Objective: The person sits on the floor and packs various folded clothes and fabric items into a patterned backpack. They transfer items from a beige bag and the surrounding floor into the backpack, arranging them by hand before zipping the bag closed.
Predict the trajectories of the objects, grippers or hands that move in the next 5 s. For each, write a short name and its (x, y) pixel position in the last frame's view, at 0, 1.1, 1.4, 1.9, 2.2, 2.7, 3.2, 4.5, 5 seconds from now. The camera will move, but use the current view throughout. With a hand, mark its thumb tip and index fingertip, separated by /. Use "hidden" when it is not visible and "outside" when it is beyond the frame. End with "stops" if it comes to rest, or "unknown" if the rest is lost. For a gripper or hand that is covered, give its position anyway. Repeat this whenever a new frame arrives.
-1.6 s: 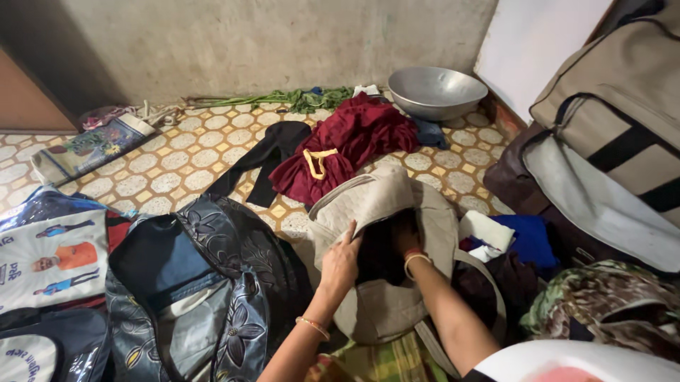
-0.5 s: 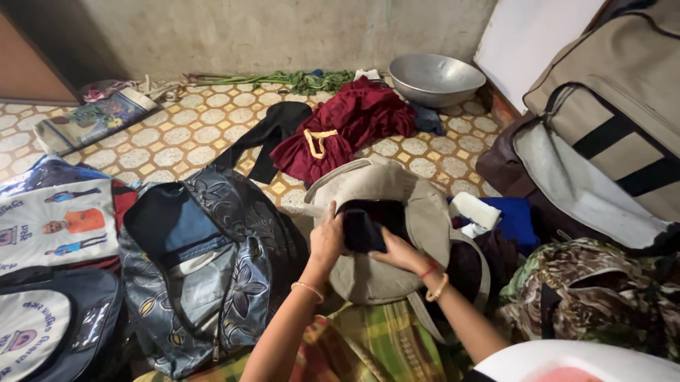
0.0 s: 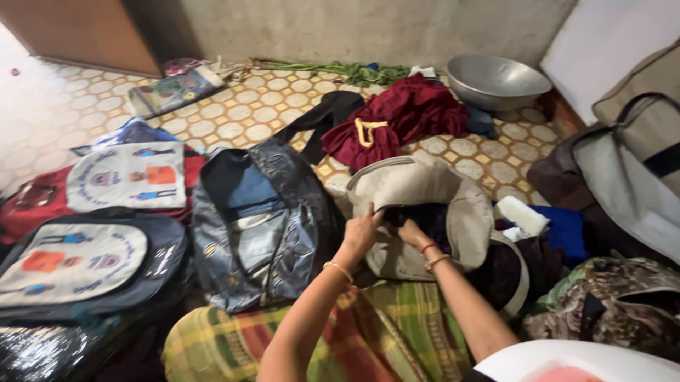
dark blue floral-patterned bag: (260, 225) (253, 231) (248, 270) (243, 215) (246, 225) (243, 231) (254, 227) (253, 231) (263, 224)
beige bag: (416, 218) (402, 221) stops
folded navy cloth: (409, 220) (330, 150) (263, 189) (260, 248) (263, 224) (230, 223) (240, 223) (241, 221) (263, 219)
left hand: (373, 229)/(381, 208) (199, 255)/(191, 238) (199, 253)/(184, 227) (194, 251)/(182, 222) (195, 255)/(189, 226) (251, 258)/(241, 232) (234, 251)/(223, 245) (236, 259)/(230, 247) (238, 279)/(237, 279)
right hand: (382, 224)/(379, 215) (387, 116)/(366, 109) (241, 137)/(234, 137) (229, 238)/(229, 220) (214, 238)/(216, 230) (242, 244)/(262, 250) (273, 280)/(282, 259) (240, 283)/(236, 239) (265, 264)/(256, 251)

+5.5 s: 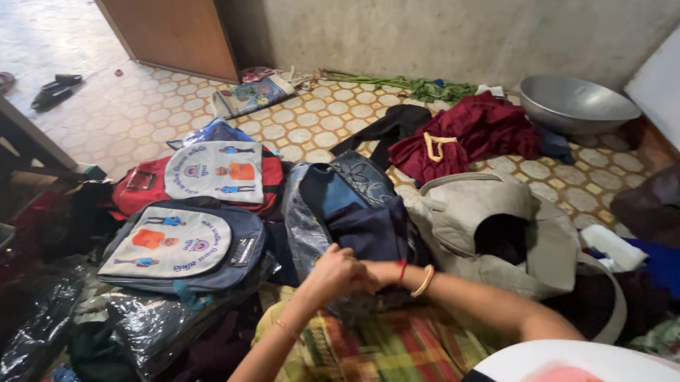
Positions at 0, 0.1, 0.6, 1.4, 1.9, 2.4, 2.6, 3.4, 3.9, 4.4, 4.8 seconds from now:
dark blue floral-patterned bag: (353, 228) (351, 232) (354, 233) (358, 234) (358, 234) (358, 234) (358, 234) (358, 234) (358, 234) (358, 234) (356, 253)
beige bag: (497, 233) (497, 233) (497, 233) (497, 233) (505, 234) (510, 240) (508, 237) (510, 235) (499, 239) stops
folded navy cloth: (367, 231) (370, 229) (379, 242) (360, 247) stops
folded dark floral cloth: hidden hidden hidden hidden hidden hidden hidden hidden (554, 220) (615, 175) (421, 137)
left hand: (365, 288)/(360, 277) (366, 268)/(360, 259) (381, 224)/(375, 215) (370, 211)/(370, 201) (487, 221)/(485, 216) (480, 223)/(491, 209) (477, 219)/(487, 207) (478, 227)/(490, 211) (474, 215)/(480, 201) (357, 217)/(354, 214) (311, 224)/(302, 220)
right hand: (356, 296)/(345, 290) (367, 289)/(364, 283) (410, 255)/(420, 234) (499, 201)/(503, 194) (491, 231)/(492, 226) (484, 226)/(484, 226) (484, 229)/(484, 230) (481, 228)/(477, 224) (562, 242)/(574, 236) (656, 131)/(665, 116) (464, 121)/(470, 99)

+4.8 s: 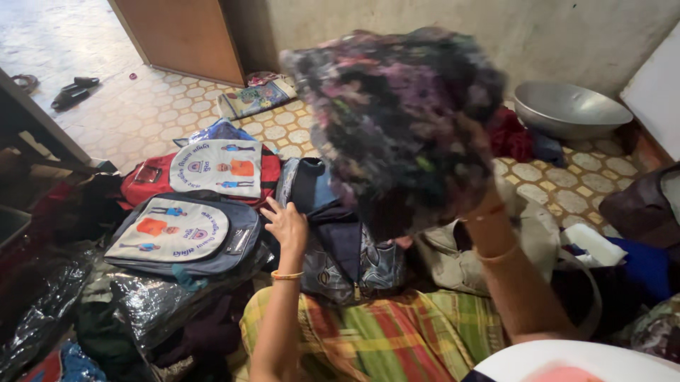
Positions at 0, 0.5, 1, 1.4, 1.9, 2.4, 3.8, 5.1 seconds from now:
dark blue floral-patterned bag: (342, 242) (341, 250) (346, 244) (336, 228) (331, 230) (339, 229) (343, 224) (341, 219)
folded dark floral cloth: (393, 127) (328, 222) (321, 213) (346, 211) (331, 219) (340, 208) (330, 197) (316, 202)
left hand: (299, 211)/(292, 208) (285, 222)/(280, 215) (293, 206)/(287, 202) (290, 203)/(294, 183) (278, 225)/(260, 201) (291, 231)/(286, 213) (364, 253)/(362, 213) (345, 180)/(343, 178)
right hand: (429, 112)/(437, 94) (356, 210)/(360, 214) (292, 208)/(293, 181) (305, 212)/(299, 196) (292, 222)/(290, 212) (316, 255)/(305, 242) (348, 249)/(369, 244) (348, 198)/(352, 207)

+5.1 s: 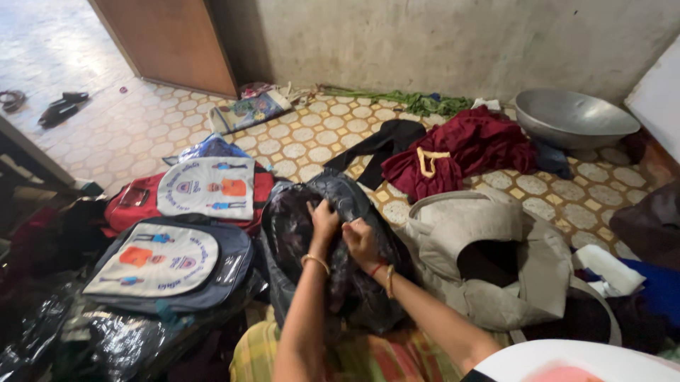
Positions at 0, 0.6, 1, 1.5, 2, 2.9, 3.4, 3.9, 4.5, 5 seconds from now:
dark blue floral-patterned bag: (335, 249) (337, 256) (345, 246) (343, 248) (348, 247) (350, 245) (347, 243) (345, 250) (337, 255) (344, 267)
folded dark floral cloth: (308, 228) (313, 240) (336, 216) (336, 216) (341, 240) stops
folded purple cloth: hidden hidden hidden hidden hidden hidden (489, 263) (510, 253) (578, 203) (467, 174)
left hand: (339, 203)/(336, 201) (278, 223)/(247, 213) (324, 212)/(320, 205) (334, 219)/(333, 207) (327, 219)/(326, 208) (324, 223)/(319, 211) (321, 226)/(315, 211) (319, 225)/(315, 214) (313, 227)/(311, 216) (308, 222)/(297, 204)
right hand: (341, 229)/(346, 238) (294, 254)/(283, 229) (323, 241)/(311, 230) (322, 252)/(320, 242) (490, 251)/(497, 257) (518, 237)/(523, 237) (499, 254)/(498, 245) (546, 262)/(535, 240) (638, 206)/(622, 197) (512, 175)/(498, 174)

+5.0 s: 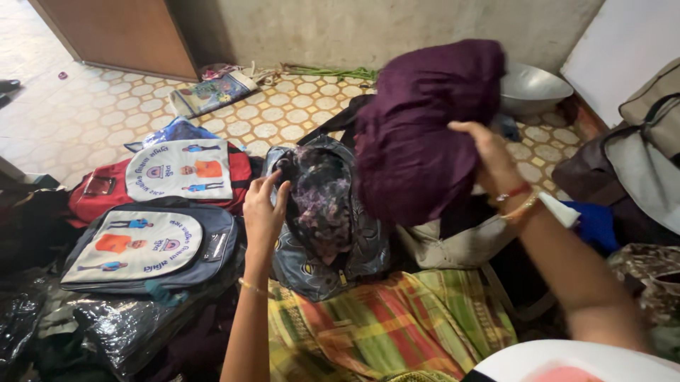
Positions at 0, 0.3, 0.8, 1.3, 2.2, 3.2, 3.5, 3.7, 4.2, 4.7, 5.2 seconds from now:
dark blue floral-patterned bag: (324, 223) (322, 277) (322, 277) (328, 231) (335, 231) (336, 233) (338, 225) (340, 218) (337, 222) (337, 219) (342, 210)
folded purple cloth: (425, 129) (331, 158) (313, 211) (327, 220) (339, 216) (340, 212) (338, 209) (340, 214) (343, 211) (339, 221) (352, 221)
left hand: (287, 185)/(275, 169) (275, 197)/(240, 168) (284, 210)/(267, 197) (309, 220)/(270, 198) (337, 262)/(325, 196) (342, 280)/(341, 248) (351, 285)/(349, 270) (360, 294)/(359, 282) (364, 209)/(365, 181) (348, 269)/(351, 235) (359, 275)/(365, 263)
right hand: (461, 126)/(450, 127) (376, 151)/(362, 149) (342, 219)/(356, 222) (359, 267)/(356, 251) (359, 280)/(362, 276) (363, 285)/(362, 279) (368, 290)/(366, 288) (366, 289)/(368, 285) (373, 277)/(378, 269) (377, 259)/(387, 250) (374, 264)/(385, 252)

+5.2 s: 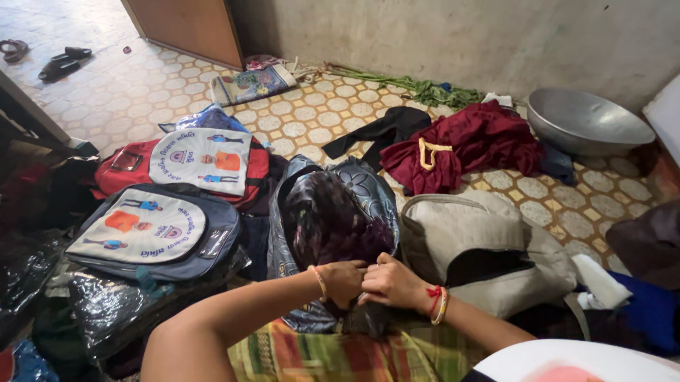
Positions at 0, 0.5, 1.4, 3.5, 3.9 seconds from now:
beige bag: (483, 255) (483, 255) (483, 255) (483, 255) (469, 258)
folded purple cloth: (356, 246) (345, 236) (338, 252) stops
left hand: (350, 306)/(360, 293) (353, 307)/(361, 288) (337, 216)/(331, 197) (348, 213)/(316, 208) (344, 213)/(313, 206)
right hand: (363, 304)/(378, 293) (360, 254)/(382, 251) (366, 214)/(377, 226) (473, 245)/(473, 238) (531, 220)/(520, 218)

